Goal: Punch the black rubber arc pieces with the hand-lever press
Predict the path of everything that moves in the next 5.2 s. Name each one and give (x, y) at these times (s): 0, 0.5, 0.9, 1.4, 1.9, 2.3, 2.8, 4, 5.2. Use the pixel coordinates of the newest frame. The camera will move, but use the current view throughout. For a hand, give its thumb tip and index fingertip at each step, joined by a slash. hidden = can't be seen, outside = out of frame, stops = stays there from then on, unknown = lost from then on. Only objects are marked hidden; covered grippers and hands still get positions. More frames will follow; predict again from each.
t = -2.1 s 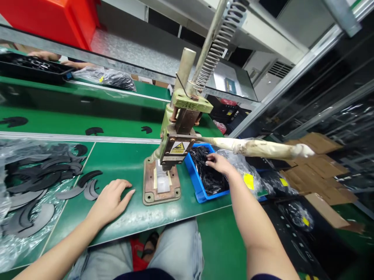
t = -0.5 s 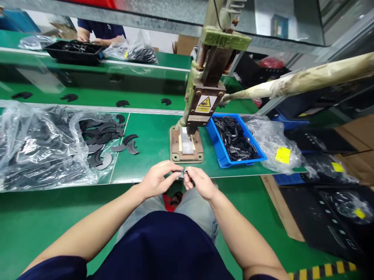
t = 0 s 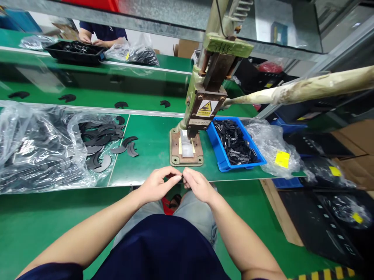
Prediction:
tape-wrapped press lever: (301, 91) (301, 91) (319, 84) (238, 141) stops
narrow black curved clip: (182, 177) (179, 143) (188, 141) stops
black rubber arc piece: (132, 150) (132, 150) (132, 150) (132, 150) (131, 149) (155, 156) (165, 142) (185, 140) (186, 145)
black rubber arc piece: (129, 140) (129, 140) (129, 140) (129, 140) (129, 140) (129, 140) (129, 140) (129, 140) (179, 137)
left hand: (180, 177)/(180, 177) (180, 144)/(178, 144) (184, 142)/(188, 143) (183, 143)/(186, 143) (135, 150)/(132, 143) (155, 157)/(151, 155) (168, 143)/(163, 146) (184, 143)/(185, 143) (185, 138)/(177, 141)
right hand: (184, 172)/(186, 183) (244, 134)/(253, 126) (320, 69)/(288, 93) (236, 160)/(235, 167) (235, 158)/(235, 166) (238, 159)/(235, 167) stops

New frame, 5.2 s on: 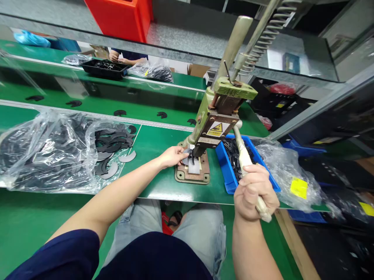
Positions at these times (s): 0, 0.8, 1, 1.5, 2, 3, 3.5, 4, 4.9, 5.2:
tape-wrapped press lever: (247, 163) (246, 164) (281, 166) (306, 127) stops
narrow black curved clip: (193, 159) (193, 159) (193, 157) (193, 169) (193, 179) (201, 195) (210, 181) (218, 188) (259, 143) (249, 132)
black rubber arc piece: (192, 161) (192, 161) (193, 161) (187, 174) (188, 183) (199, 196) (208, 181) (215, 188) (256, 142) (248, 132)
black rubber arc piece: (186, 152) (186, 159) (188, 161) (185, 165) (189, 174) (200, 195) (207, 177) (213, 182) (256, 141) (248, 131)
left hand: (192, 154)/(183, 156) (191, 156)/(186, 156) (192, 155)/(186, 157) (191, 168)/(179, 170) (195, 177)/(182, 177) (190, 197)/(193, 192) (168, 180)/(170, 176) (172, 187)/(178, 177) (167, 151)/(166, 150) (169, 151)/(163, 158)
right hand: (249, 185)/(245, 193) (250, 187)/(244, 195) (289, 166)/(279, 169) (196, 177)/(199, 168) (194, 184)/(192, 180) (209, 196)/(203, 190) (220, 186)/(214, 177) (226, 192)/(223, 181) (268, 144)/(265, 143) (250, 128)/(254, 128)

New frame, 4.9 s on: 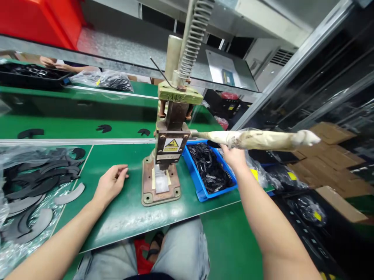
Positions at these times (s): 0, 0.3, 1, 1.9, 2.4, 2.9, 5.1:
narrow black curved clip: (215, 145) (208, 135) hidden hidden hidden hidden hidden
black rubber arc piece: (213, 145) (206, 135) hidden hidden hidden hidden hidden
black rubber arc piece: (212, 144) (206, 135) hidden hidden hidden hidden hidden
left hand: (127, 171)/(127, 169) (129, 170)/(123, 180) (130, 172)/(124, 180) (125, 184)/(129, 177) (129, 157)/(128, 153) (96, 174)/(86, 189) unknown
right hand: (221, 145)/(220, 144) (207, 132)/(211, 131) unknown

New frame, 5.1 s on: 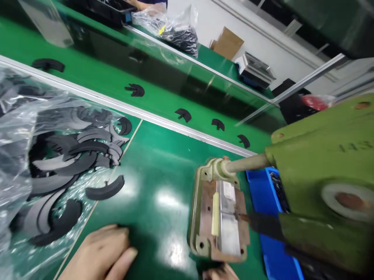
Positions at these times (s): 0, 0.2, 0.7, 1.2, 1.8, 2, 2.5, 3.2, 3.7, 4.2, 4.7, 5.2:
narrow black curved clip: hidden (213, 277) outside outside outside outside (199, 262) (223, 208) stops
black rubber arc piece: (106, 191) (106, 191) (106, 191) (106, 191) (106, 191) (106, 191) (106, 191) (106, 191) (106, 191) (110, 190) (190, 219) (222, 225)
right hand: (199, 268)/(196, 256) outside/(210, 275) outside outside outside outside unknown

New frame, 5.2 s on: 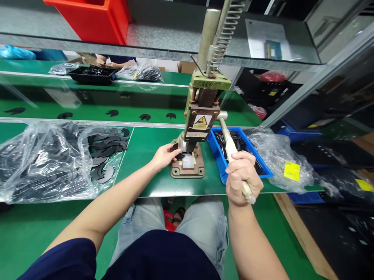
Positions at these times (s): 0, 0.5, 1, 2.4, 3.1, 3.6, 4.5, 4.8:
tape-wrapped press lever: (233, 153) (233, 154) (234, 155) (231, 153) (231, 151) (231, 152) (288, 95) (288, 106)
black rubber arc piece: (176, 149) (181, 148) (184, 156) (184, 155) (184, 155) (184, 155) (184, 157) (176, 167)
black rubber arc piece: (107, 174) (107, 174) hidden (117, 170) (171, 146) (179, 147) (179, 153) (176, 157)
left hand: (183, 150)/(178, 151) (187, 150)/(181, 151) (189, 152)/(184, 152) (122, 170)/(121, 168) (175, 152)/(170, 154) (184, 151)/(176, 154) (184, 151)/(178, 154) (182, 159)/(174, 165)
right hand: (233, 174)/(231, 181) (233, 174)/(231, 181) (234, 173)/(231, 181) (232, 172)/(233, 179) (232, 172)/(231, 180) (233, 172)/(232, 180) (273, 111)/(296, 78) (199, 164)/(204, 156)

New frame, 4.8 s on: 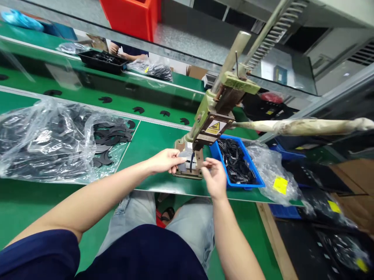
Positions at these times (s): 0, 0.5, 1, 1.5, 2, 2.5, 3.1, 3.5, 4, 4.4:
narrow black curved clip: (192, 161) (194, 175) (190, 167) (197, 178) (222, 155) hidden hidden hidden hidden hidden
black rubber arc piece: (185, 166) (189, 180) (189, 177) (196, 179) (217, 153) hidden hidden hidden hidden hidden
black rubber arc piece: (184, 156) (188, 168) (187, 170) (194, 177) (217, 153) hidden hidden hidden hidden hidden
left hand: (190, 159)/(180, 163) (195, 172)/(183, 174) (193, 169)/(180, 173) (193, 182)/(193, 182) (160, 149)/(157, 155) (161, 152)/(155, 157) (162, 155)/(156, 159) stops
right hand: (204, 166)/(209, 160) (191, 175)/(190, 176) (191, 178)/(189, 177) (202, 179)/(197, 176) (225, 148)/(227, 152) (225, 132)/(227, 132) (229, 166)/(232, 164) (246, 164)/(242, 162) (227, 164)/(230, 160) (224, 158)/(228, 158)

